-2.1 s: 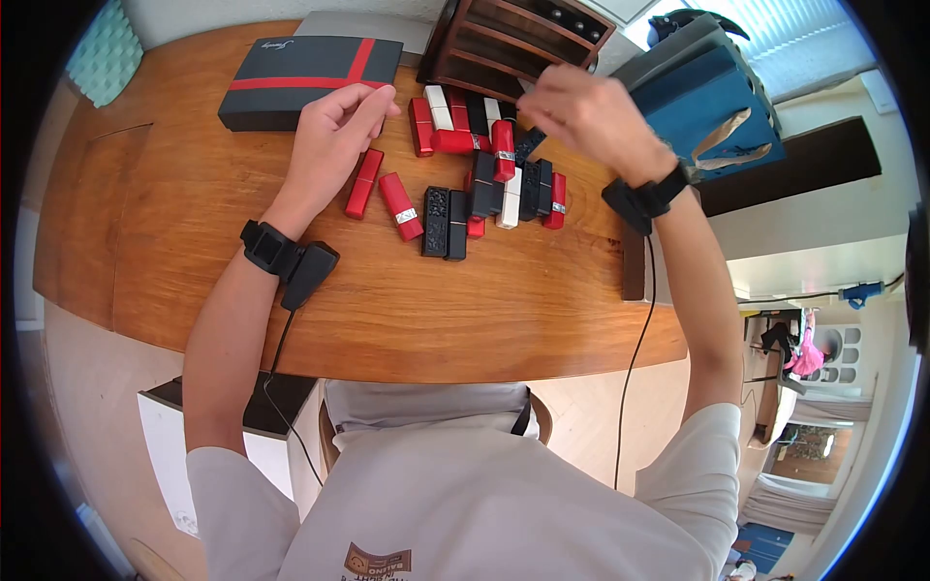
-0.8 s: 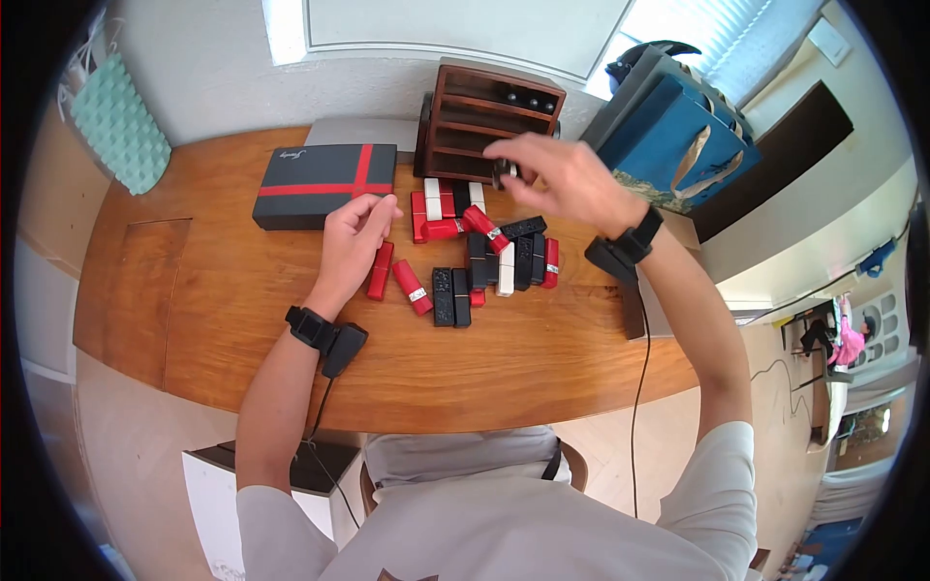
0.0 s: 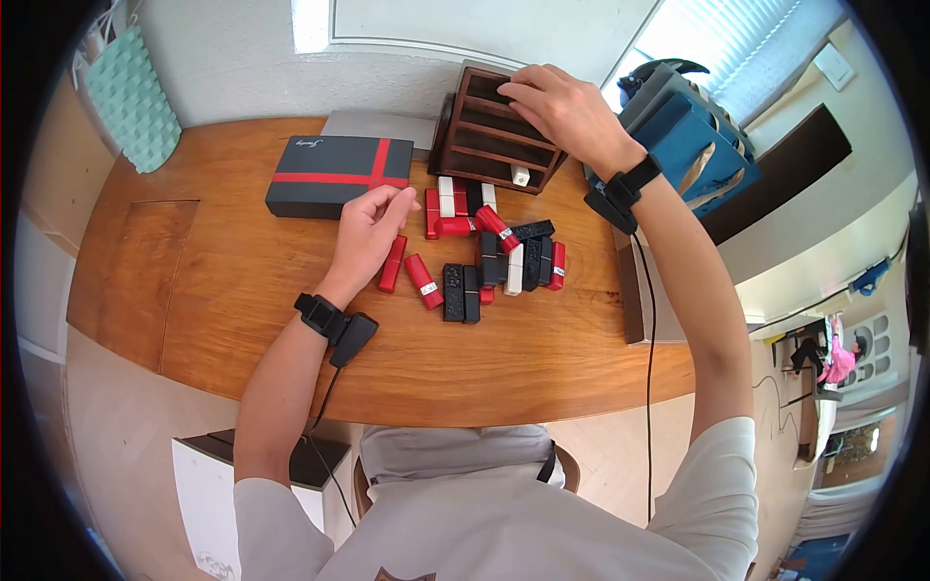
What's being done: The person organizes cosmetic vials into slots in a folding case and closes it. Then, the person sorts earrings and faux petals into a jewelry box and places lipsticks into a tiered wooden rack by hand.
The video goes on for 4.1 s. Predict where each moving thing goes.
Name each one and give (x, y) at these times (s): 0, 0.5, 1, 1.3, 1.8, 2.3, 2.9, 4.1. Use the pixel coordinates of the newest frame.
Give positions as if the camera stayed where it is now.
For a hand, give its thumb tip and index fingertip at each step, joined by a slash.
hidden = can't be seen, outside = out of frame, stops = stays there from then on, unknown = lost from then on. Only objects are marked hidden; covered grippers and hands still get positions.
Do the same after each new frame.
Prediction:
left hand: (409, 192)/(416, 211) (410, 192)/(416, 210) (410, 193)/(415, 212) (409, 193)/(414, 212) (406, 190)/(412, 212) (422, 208)/(426, 218) (508, 203)/(511, 192) (532, 226)/(530, 203)
right hand: (519, 103)/(510, 89) (510, 109)/(505, 91) (573, 140)/(570, 115) (547, 150)/(548, 108) (522, 146)/(521, 105) (550, 215)/(547, 211) (568, 208)/(560, 205) (562, 212)/(555, 210)

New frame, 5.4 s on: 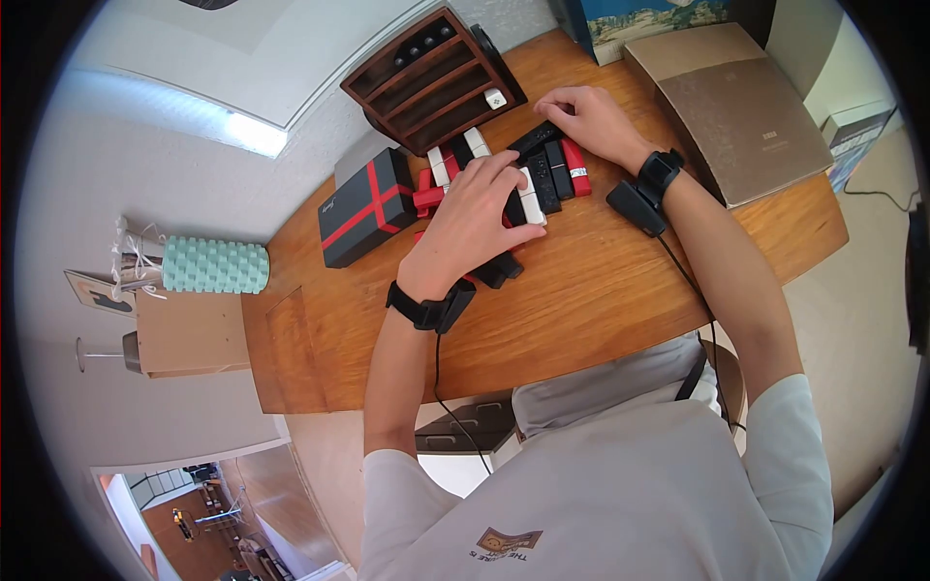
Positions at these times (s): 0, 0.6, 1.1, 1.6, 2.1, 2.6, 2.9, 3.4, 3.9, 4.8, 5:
white square lipstick: (530, 199) (524, 187) (484, 131) (481, 107) stops
white square lipstick: (477, 144) (477, 144) (477, 144) (477, 144) (477, 144) (477, 144) (478, 146) (465, 146) (456, 118) (466, 112) (466, 112)
left hand: (535, 228)/(518, 189) (528, 217)/(519, 170) (496, 157)/(484, 121) (485, 133)/(470, 106) (477, 169)/(485, 154) (484, 166)/(465, 161) (497, 155)/(464, 163) (464, 164)/(444, 166) (460, 128)/(442, 132) (442, 147)/(444, 140) (425, 176)/(417, 175)

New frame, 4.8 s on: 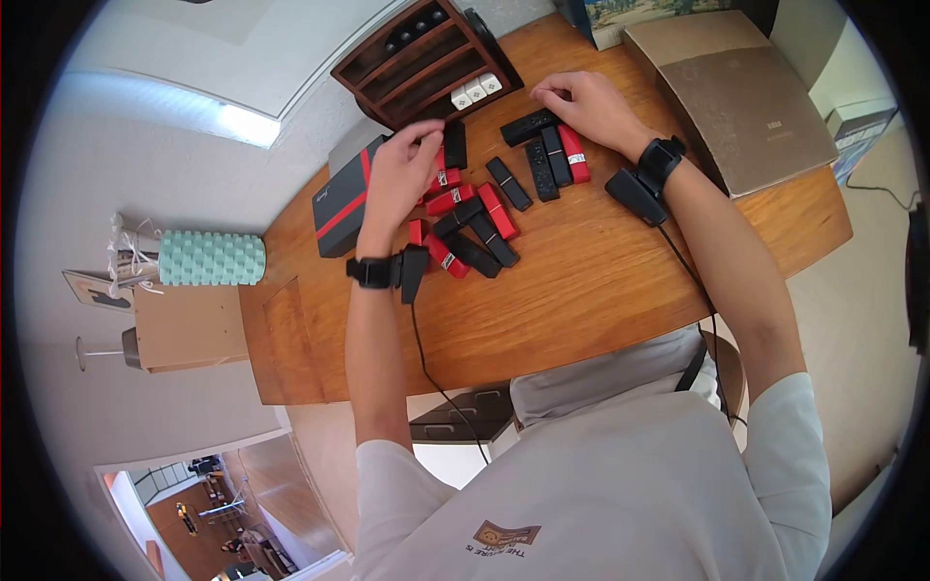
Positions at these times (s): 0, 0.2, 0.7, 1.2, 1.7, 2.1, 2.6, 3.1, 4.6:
white square lipstick: hidden (427, 153) (431, 151) (416, 142) (443, 109) stops
left hand: (435, 134)/(438, 126) (419, 163)/(411, 162) (438, 168)/(424, 163) (424, 152)/(409, 147) (458, 111)/(451, 111) (460, 109)/(457, 103) (461, 117)/(446, 110) (385, 192)/(395, 188) unknown
right hand: (539, 93)/(539, 93) (539, 94)/(538, 93) (540, 93)/(540, 93) (540, 94)/(538, 94) (539, 93)/(539, 93) (539, 94)/(539, 93) (540, 93)/(538, 93) (540, 95)/(539, 93) (537, 119)/(534, 108)

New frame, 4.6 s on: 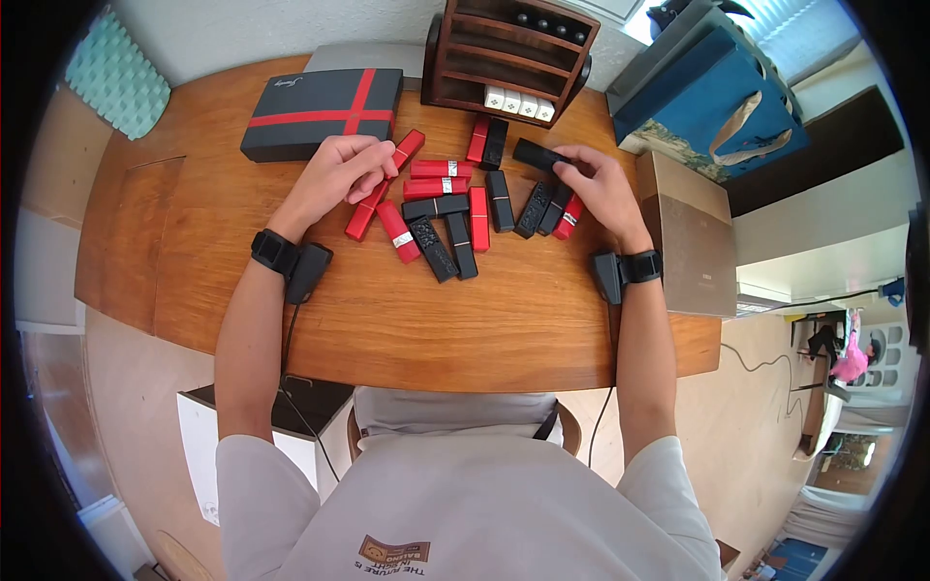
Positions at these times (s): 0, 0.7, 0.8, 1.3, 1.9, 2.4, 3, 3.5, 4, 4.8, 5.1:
black patterned lipstick: (542, 157) (569, 116) (570, 116) (447, 179) (420, 162) (560, 94) (551, 92) (543, 90) stops
black patterned lipstick: (494, 144) (494, 144) (494, 144) (494, 144) (494, 144) (494, 144) (494, 144) (494, 144) (493, 143) (511, 133) (549, 88)
right hand: (558, 167)/(554, 155) (575, 128)/(587, 106) (571, 125)/(585, 101) (458, 139)/(455, 135) (429, 199)/(420, 173) (556, 108)/(565, 85) (542, 98)/(543, 81) (508, 171)/(501, 162) (515, 169)/(498, 158) (518, 139)/(508, 105) (543, 100)/(544, 72)

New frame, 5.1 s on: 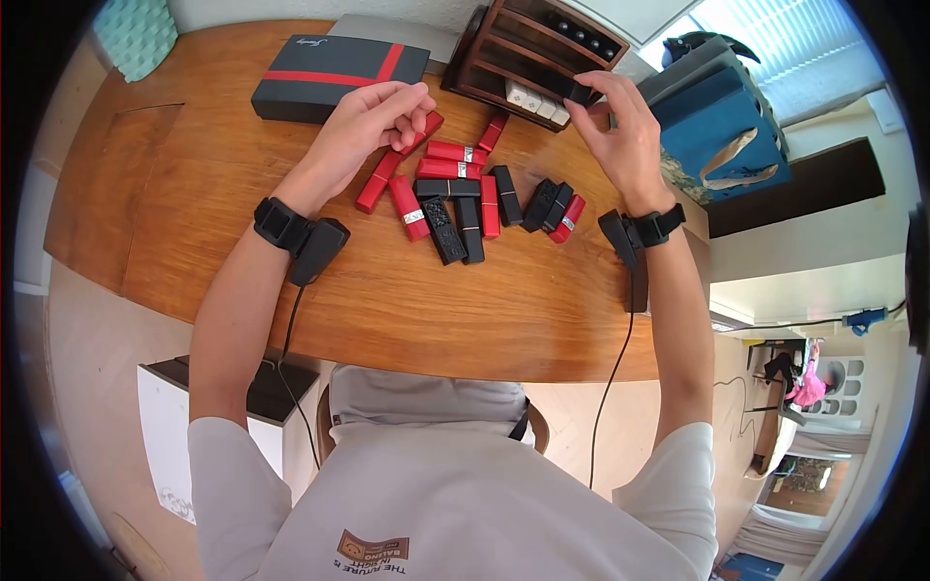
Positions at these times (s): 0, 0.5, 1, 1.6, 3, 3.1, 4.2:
black patterned lipstick: (580, 94) (564, 90) stops
black patterned lipstick: (443, 231) (443, 231) (443, 231) (443, 231) (448, 226) (444, 216) (551, 89)
right hand: (572, 104)/(579, 79) (559, 98)/(563, 78) (555, 109)/(556, 100) (583, 108)/(581, 95) (455, 243)/(446, 209) (457, 227)/(450, 200) (552, 104)/(554, 79)

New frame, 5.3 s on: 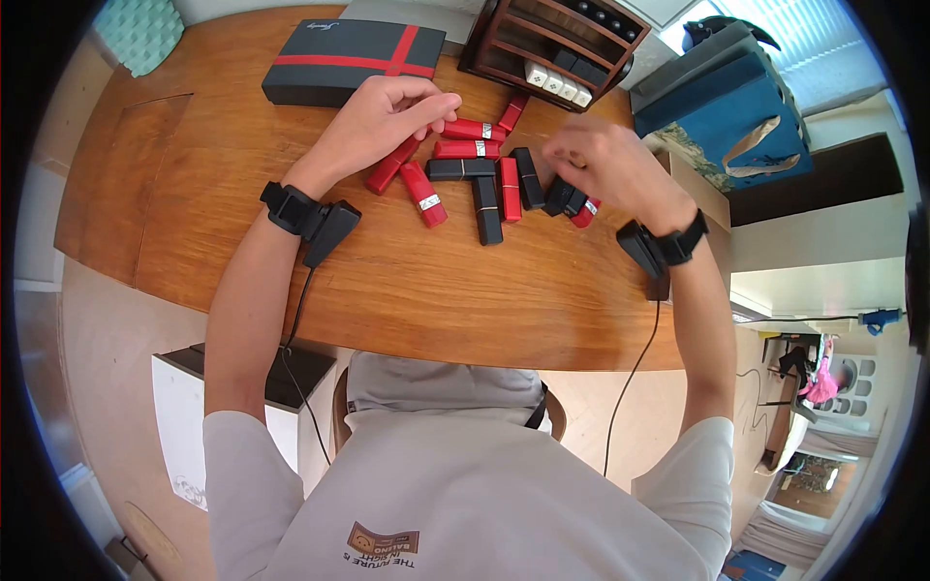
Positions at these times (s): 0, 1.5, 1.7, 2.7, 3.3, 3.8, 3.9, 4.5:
black patterned lipstick: (557, 196) (557, 62) (553, 56) stops
black lipstick with gold band: (526, 179) (526, 179) (526, 179) (526, 179) (538, 194) (535, 225) (532, 233) (517, 231)
black lipstick with gold band: (461, 168) (461, 168) (461, 168) (468, 169) (472, 173) (480, 190) (477, 191) (480, 210)
left hand: (452, 101)/(445, 125) (457, 109)/(451, 132) (459, 108)/(448, 131) (454, 157)/(448, 149) (454, 190)/(439, 165) (469, 231)/(500, 174) (463, 233)/(498, 175) (475, 262)/(503, 189)
right hand: (565, 159)/(557, 152) (555, 70)/(558, 50) (553, 63)/(557, 42) (581, 162)/(579, 145) (547, 216)/(548, 158) (544, 248)/(545, 169) (540, 260)/(542, 172) (525, 260)/(527, 175)

